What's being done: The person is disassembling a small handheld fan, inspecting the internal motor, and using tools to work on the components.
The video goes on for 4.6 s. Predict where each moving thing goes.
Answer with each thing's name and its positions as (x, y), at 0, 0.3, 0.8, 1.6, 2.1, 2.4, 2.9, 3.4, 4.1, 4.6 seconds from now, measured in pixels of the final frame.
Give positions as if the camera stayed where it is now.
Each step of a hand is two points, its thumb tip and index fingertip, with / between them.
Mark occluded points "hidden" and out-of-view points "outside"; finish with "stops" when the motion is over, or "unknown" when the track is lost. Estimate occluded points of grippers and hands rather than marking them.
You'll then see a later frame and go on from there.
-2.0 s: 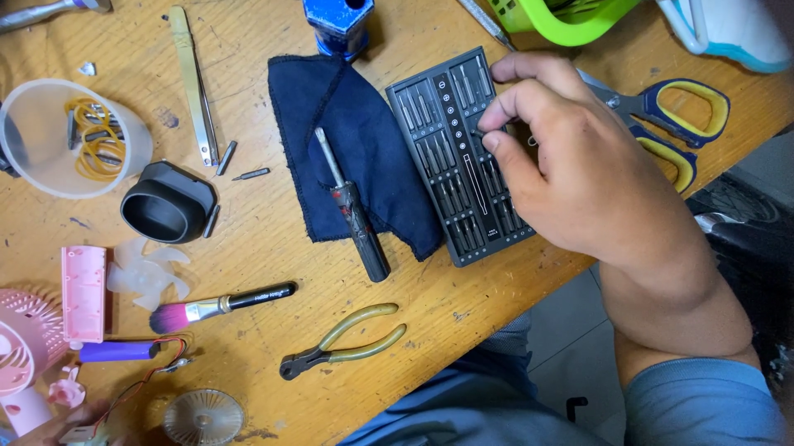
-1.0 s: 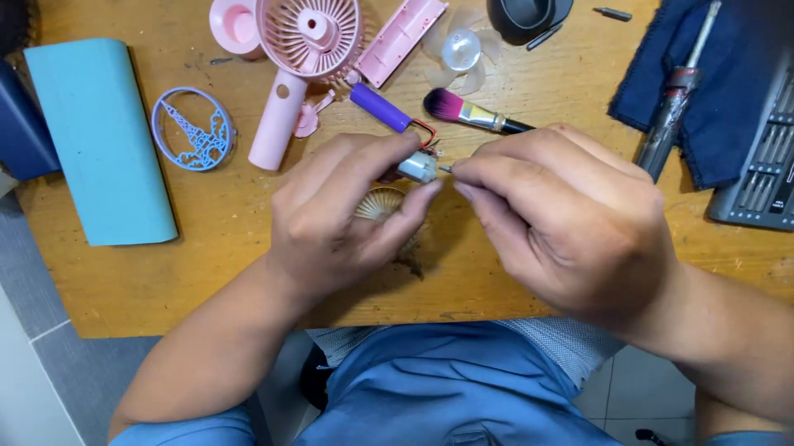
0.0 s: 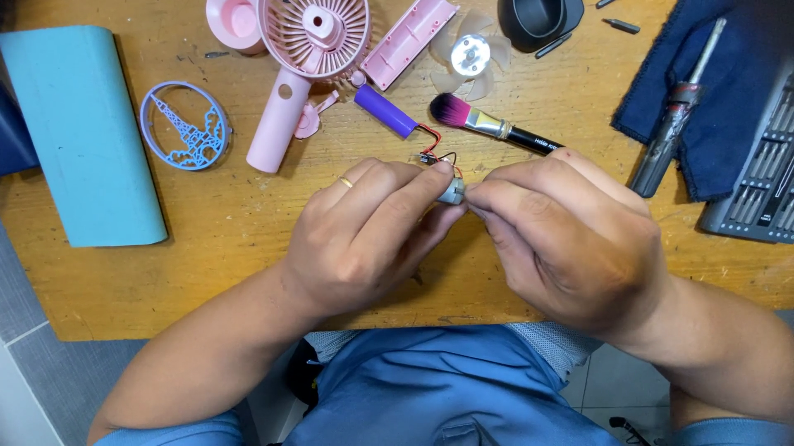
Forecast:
small silver motor wired to a purple battery: (452, 192) (451, 190) (453, 195) (458, 196) (456, 191) (460, 194) (451, 188) (423, 156) (435, 173) (443, 184)
dark grey precision screwdriver handle: hidden hidden (560, 245) hidden hidden hidden hidden (661, 173) (523, 190) (496, 200)
steel screwdriver bit: (466, 190) (469, 193) (474, 198) (477, 202) (478, 196) (476, 199) (471, 186) (465, 173) (464, 177) (481, 196)
left hand: (451, 198)/(443, 163) (449, 201)/(447, 167) (450, 202)/(446, 170) (453, 205)/(451, 174) (454, 201)/(446, 167) (455, 204)/(453, 168) (450, 219)/(476, 184) (441, 175)/(441, 159) (435, 187)/(436, 163) (449, 206)/(461, 184)
right hand: (475, 205)/(471, 194) (478, 202)/(472, 189) (471, 205)/(496, 201) (477, 215)/(507, 204) (481, 210)/(503, 200) (485, 211)/(493, 202) (486, 209)/(499, 198) (604, 157)/(574, 130) (525, 188)/(515, 123) (510, 203)/(498, 133)

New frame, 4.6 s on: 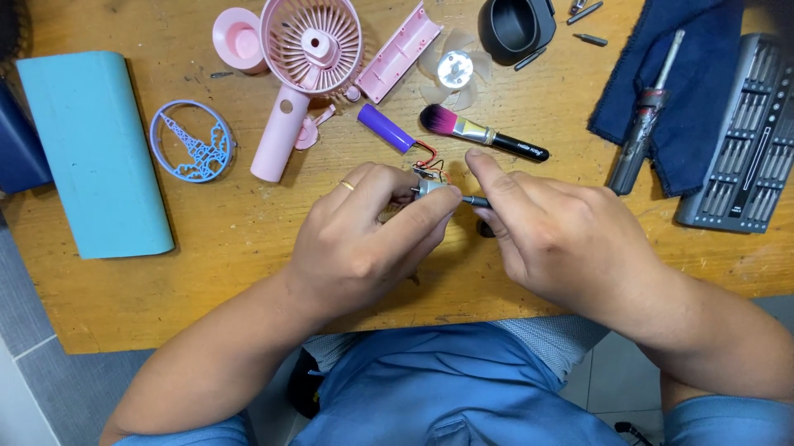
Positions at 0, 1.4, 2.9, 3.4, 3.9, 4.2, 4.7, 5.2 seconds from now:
small silver motor wired to a purple battery: (431, 188) (425, 194) (418, 206) (419, 207) stops
dark grey precision screwdriver handle: (481, 203) (475, 203) (469, 217) (469, 222) (478, 224) (521, 209) (485, 218) (475, 219)
steel screwdriver bit: (466, 199) (452, 200) (442, 214) (444, 219) (450, 220) (480, 202) (456, 216) (447, 218)
left hand: (437, 208)/(448, 187) (428, 214)/(424, 190) (421, 221)/(395, 216) (422, 223)/(397, 215) (424, 221)/(406, 209) (429, 216)/(404, 206) (431, 218)/(421, 197) (425, 221)/(416, 203)
right hand: (494, 206)/(480, 141) (536, 233)/(487, 182) (504, 236)/(495, 228) (514, 240)/(499, 231) (515, 239)/(503, 226) (537, 231)/(526, 206) (540, 247)/(506, 211) (525, 242)/(497, 210)

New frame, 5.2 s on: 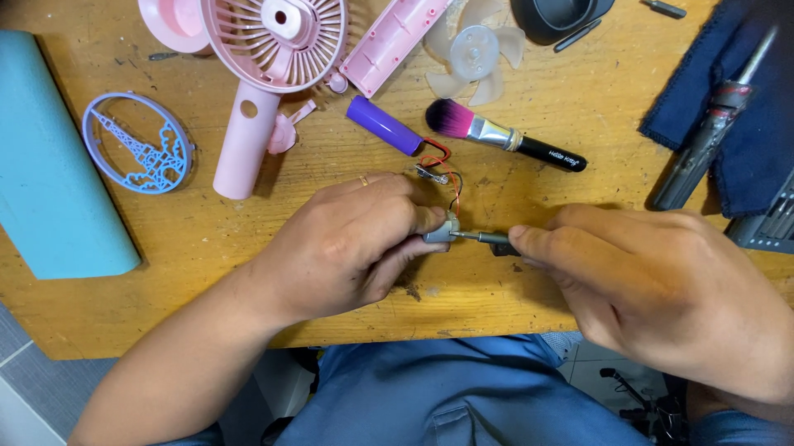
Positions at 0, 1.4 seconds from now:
small silver motor wired to a purple battery: (440, 229) (424, 227)
left hand: (440, 247)/(430, 228) (418, 254)/(410, 233)
right hand: (558, 271)/(527, 233) (526, 260)/(512, 242)

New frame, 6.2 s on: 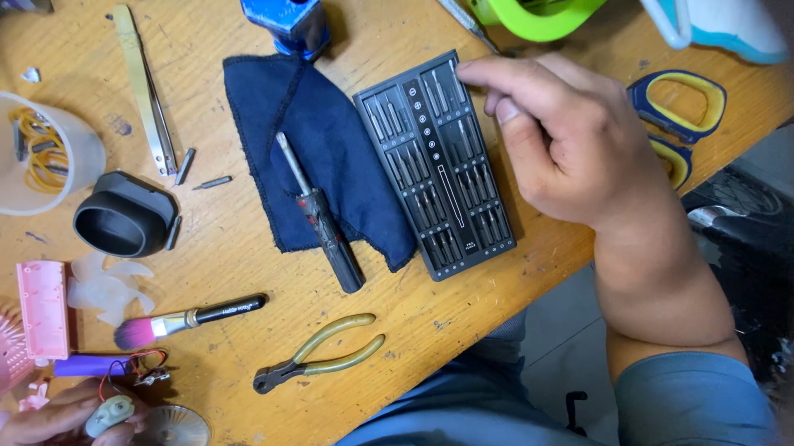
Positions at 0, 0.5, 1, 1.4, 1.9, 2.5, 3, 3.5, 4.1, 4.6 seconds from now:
small silver motor wired to a purple battery: hidden hidden (120, 404) (139, 371) (144, 346) (181, 345) (179, 350) (191, 359) (203, 360) (209, 355)
dark grey precision screwdriver handle: hidden (520, 100) (509, 204) (506, 209) hidden hidden hidden hidden hidden hidden
right hand: (507, 100)/(466, 66) (488, 119)/(479, 82) (469, 243)/(450, 221) (471, 242)/(453, 212) (486, 224)/(450, 205) (466, 212)/(444, 170) (464, 204)/(452, 160) (475, 220)/(463, 170) (481, 220)/(484, 180) (466, 232)/(474, 225)

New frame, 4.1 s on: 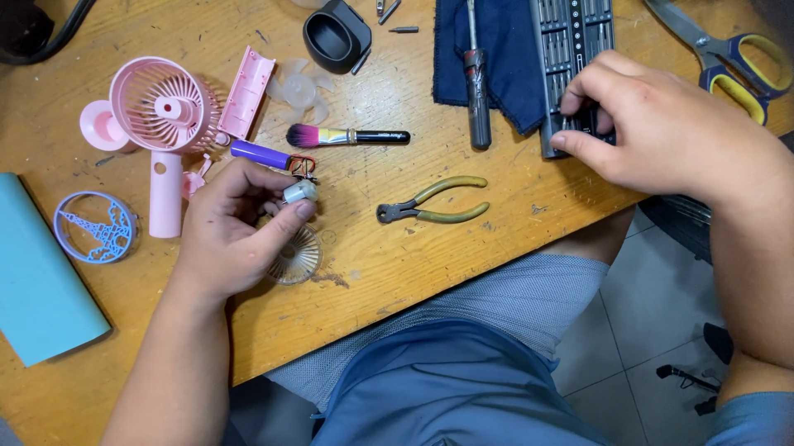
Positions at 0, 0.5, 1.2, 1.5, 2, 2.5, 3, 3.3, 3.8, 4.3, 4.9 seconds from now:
small silver motor wired to a purple battery: (299, 193) (305, 192) (330, 211) (342, 211) (340, 212) (342, 214) (341, 213) (342, 216) (340, 209) (336, 202) (338, 192)
steel screwdriver bit: hidden (549, 151) (523, 125) (352, 192) (356, 208) (356, 209) (355, 210) (355, 213) (355, 203) (358, 191) (353, 191)
left hand: (306, 213)/(290, 192) (310, 215)/(296, 193) (332, 224)/(310, 206) (348, 224)/(324, 206) (344, 229)/(322, 211) (345, 227)/(324, 212) (346, 228)/(328, 211) (349, 230)/(328, 221) (341, 224)/(326, 216) (336, 217)/(329, 197) (337, 212)/(329, 192)
right hand: (569, 145)/(578, 113) (559, 145)/(571, 135) (540, 124)/(534, 113) (385, 196)/(357, 187) (366, 211)/(365, 201) (370, 216)/(365, 203) (369, 216)/(364, 204) (371, 211)/(363, 203) (372, 206)/(358, 204) (380, 193)/(360, 181) (367, 191)/(349, 180)

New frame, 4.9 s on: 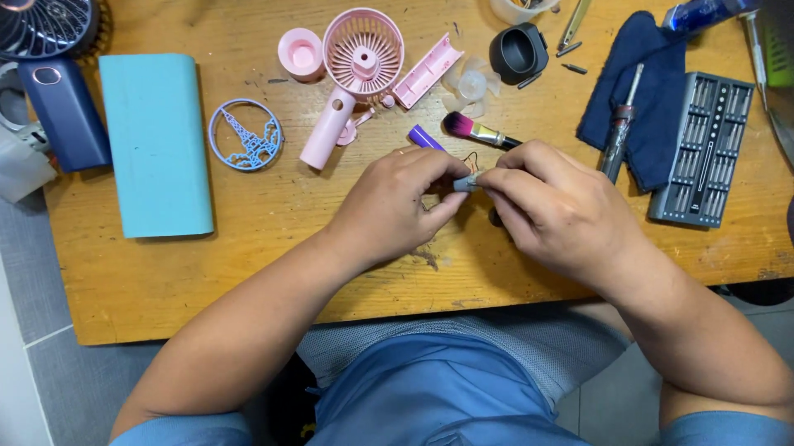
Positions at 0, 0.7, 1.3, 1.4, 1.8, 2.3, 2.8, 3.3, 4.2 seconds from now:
small silver motor wired to a purple battery: (466, 183) (466, 185) (470, 180) (465, 175) (457, 171) (456, 182) (457, 184) (462, 193) (446, 184)
dark grey precision screwdriver handle: hidden hidden (576, 181) (590, 165) (549, 145) (505, 173) (505, 178) (496, 191) (488, 196)
steel screwdriver bit: (481, 187) (477, 184) (490, 169) (485, 160) (480, 156) (480, 171) (479, 175) (478, 188) (465, 195)
left hand: (455, 200)/(459, 180) (457, 201)/(461, 178) (458, 193)/(473, 179) (454, 185)/(469, 170) (450, 181)/(462, 160) (444, 191)/(460, 172) (444, 193)/(460, 177) (446, 200)/(465, 184) (438, 200)/(446, 169)
right hand: (496, 192)/(488, 177) (502, 189)/(490, 173) (508, 196)/(505, 143) (537, 179)/(549, 99) (552, 161)/(538, 116) (542, 178)/(507, 141) (541, 182)/(507, 145) (530, 194)/(496, 159) (514, 200)/(485, 160)

